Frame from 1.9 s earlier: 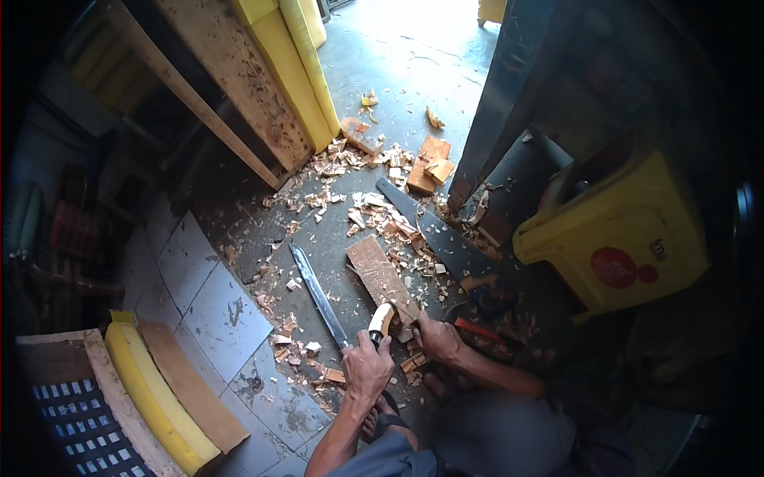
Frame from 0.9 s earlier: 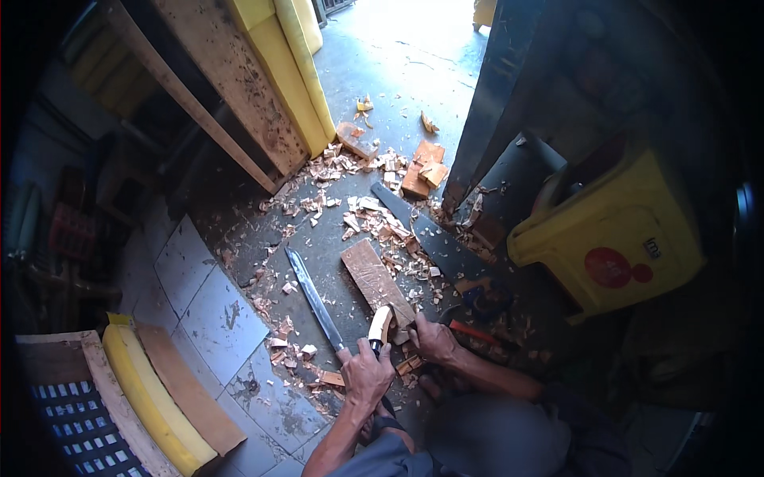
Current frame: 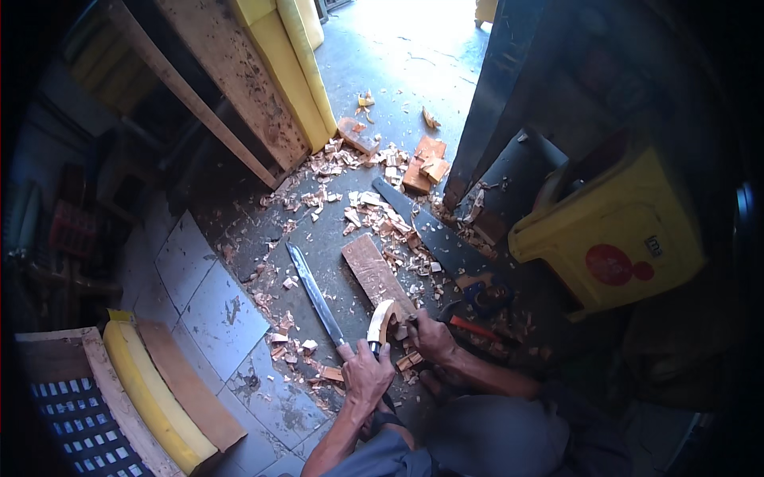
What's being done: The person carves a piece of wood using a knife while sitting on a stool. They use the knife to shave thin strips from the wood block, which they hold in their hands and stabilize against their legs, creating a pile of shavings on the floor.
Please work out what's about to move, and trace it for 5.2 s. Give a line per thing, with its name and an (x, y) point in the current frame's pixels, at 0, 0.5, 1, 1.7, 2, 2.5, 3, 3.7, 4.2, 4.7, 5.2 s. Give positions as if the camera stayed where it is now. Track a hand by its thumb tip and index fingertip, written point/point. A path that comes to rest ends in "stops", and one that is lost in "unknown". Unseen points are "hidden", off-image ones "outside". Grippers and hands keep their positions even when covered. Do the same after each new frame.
curved carved wooden handle: (378, 320) (375, 310) (394, 314) (373, 319) (372, 320) (369, 319) (371, 319) (371, 319) (371, 320) (370, 319) (393, 326)
black-handled carving knife: (392, 303) (394, 282) (403, 276) (393, 307) (377, 297) (379, 302) (372, 302) (390, 291) (378, 300) (390, 294) (398, 274)
left hand: (385, 347)/(367, 349) (378, 329)/(364, 330) (407, 342)/(385, 321) (350, 316)/(368, 318) (350, 317)/(367, 317) (347, 318)/(363, 316) (349, 319)/(364, 318) (344, 325)/(365, 325) (345, 330)/(367, 327) (343, 332)/(366, 329) (394, 349)/(389, 336)
right hand: (409, 324)/(418, 317) (412, 316)/(420, 307) (401, 324)/(412, 328) (411, 327)/(420, 319) (408, 326)/(416, 318) (401, 325)/(411, 317) (401, 325)/(409, 317) (408, 320)/(417, 314) (404, 325)/(412, 317) (408, 321)/(416, 313) (397, 321)/(402, 314)

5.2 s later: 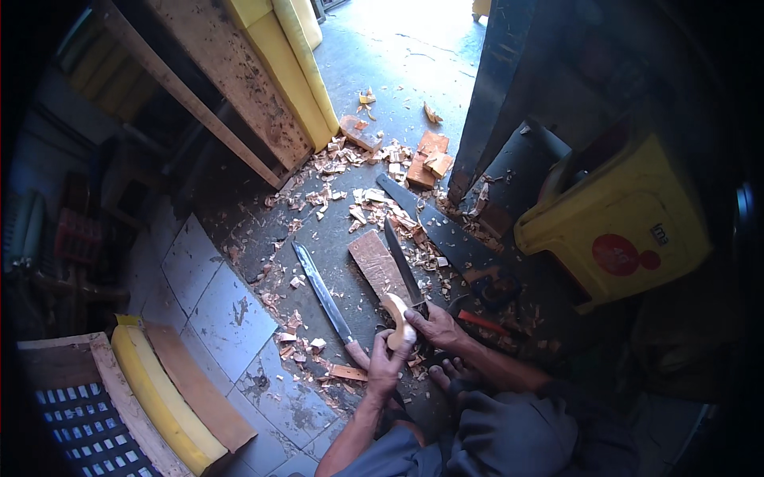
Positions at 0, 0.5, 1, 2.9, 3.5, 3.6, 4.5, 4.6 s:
curved carved wooden handle: (401, 322) (394, 330) (385, 313) (388, 307) (389, 306) (389, 307) (348, 311) (349, 308)
black-handled carving knife: (405, 270) (382, 280) (411, 280) (372, 294) (393, 286) (386, 287) (370, 270) (354, 281)
left hand: (403, 345)/(398, 332) (386, 346)/(375, 321) (393, 328)/(385, 327) (397, 318)/(381, 324) (400, 317)/(383, 323) (400, 318)/(384, 325) (359, 325)/(361, 327) (359, 320)/(358, 324)
right hand: (405, 316)/(409, 309) (405, 332)/(408, 321) (430, 312)/(441, 309) (412, 311)/(419, 304) (413, 312)/(422, 305) (414, 312)/(422, 306) (383, 302)/(394, 293) (382, 309)/(393, 302)

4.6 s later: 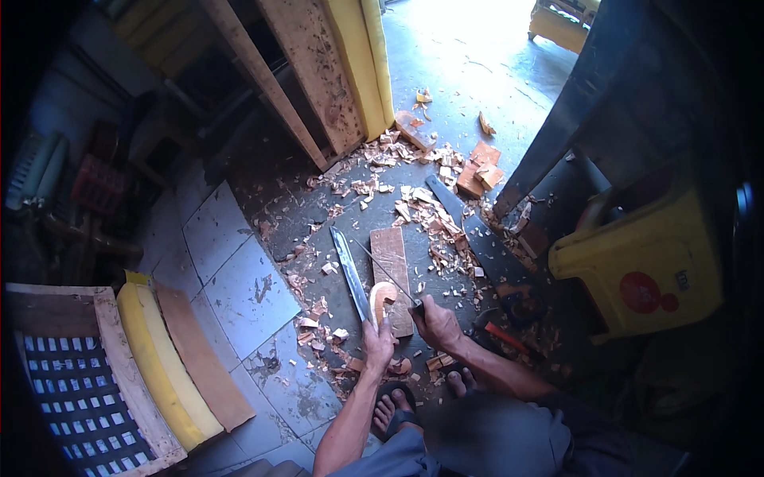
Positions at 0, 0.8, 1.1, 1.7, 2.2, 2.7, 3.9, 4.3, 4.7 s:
left hand: (386, 317)/(383, 320) (398, 317)/(384, 323) (394, 313)/(385, 321) (382, 304)/(390, 309) (381, 305)/(386, 309) (381, 306)/(387, 312) (376, 304)/(386, 309) (372, 303)/(383, 306) (379, 306)/(393, 310)

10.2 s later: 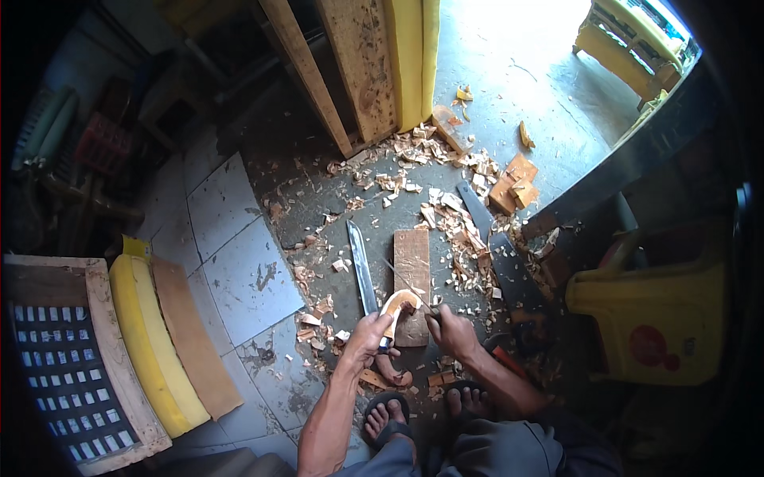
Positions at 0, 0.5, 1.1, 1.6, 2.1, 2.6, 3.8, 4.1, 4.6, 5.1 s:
curved carved wooden handle: (393, 309) (394, 310) (391, 310) (398, 309) (401, 295) (386, 285) (391, 316) (394, 316) stops
black-handled carving knife: (411, 291) (407, 286) (412, 288) (409, 278) (419, 304) (435, 288) (408, 291) (402, 277) stops
left hand: (391, 313)/(395, 321) (390, 314)/(397, 321) (388, 316)/(392, 321) (380, 311)/(397, 303) (438, 330)/(402, 303) (405, 314)/(409, 294) (382, 325)/(370, 310) (384, 327)/(370, 311) stops
right hand: (431, 318)/(444, 316) (432, 320)/(445, 317) (431, 318)/(443, 314) (427, 318)/(440, 319) (425, 330)/(435, 328) (450, 328)/(459, 327) (422, 324)/(433, 316) (425, 318)/(433, 310) (421, 317)/(433, 313) (425, 321)/(436, 316)

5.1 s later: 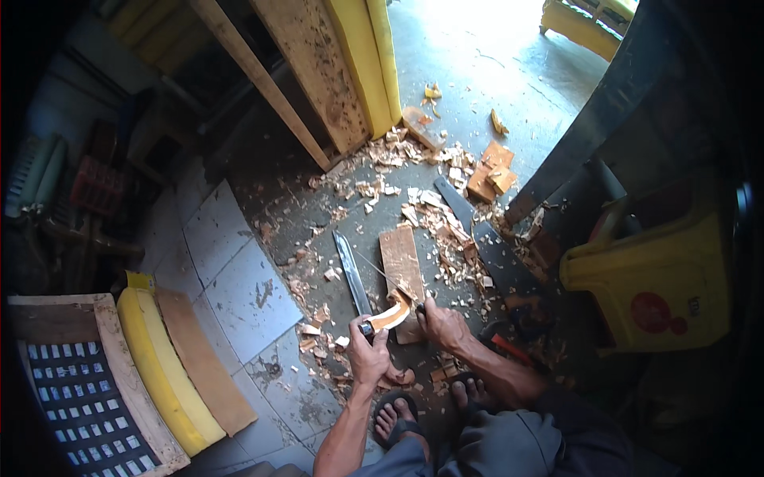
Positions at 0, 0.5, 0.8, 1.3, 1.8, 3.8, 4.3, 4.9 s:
curved carved wooden handle: (390, 316) (391, 317) (392, 315) (391, 312) (378, 305) (375, 297) (378, 297) (379, 302)
black-handled carving knife: (392, 280) (395, 284) (401, 285) (401, 283) (401, 293) (395, 283) (396, 283) (408, 292)
left hand: (382, 330)/(367, 318) (386, 328)/(369, 319) (388, 328)/(369, 319) (386, 322)/(368, 317) (366, 307)/(363, 304) (354, 290)/(361, 289) (357, 291)/(361, 289) (356, 298)/(360, 296)

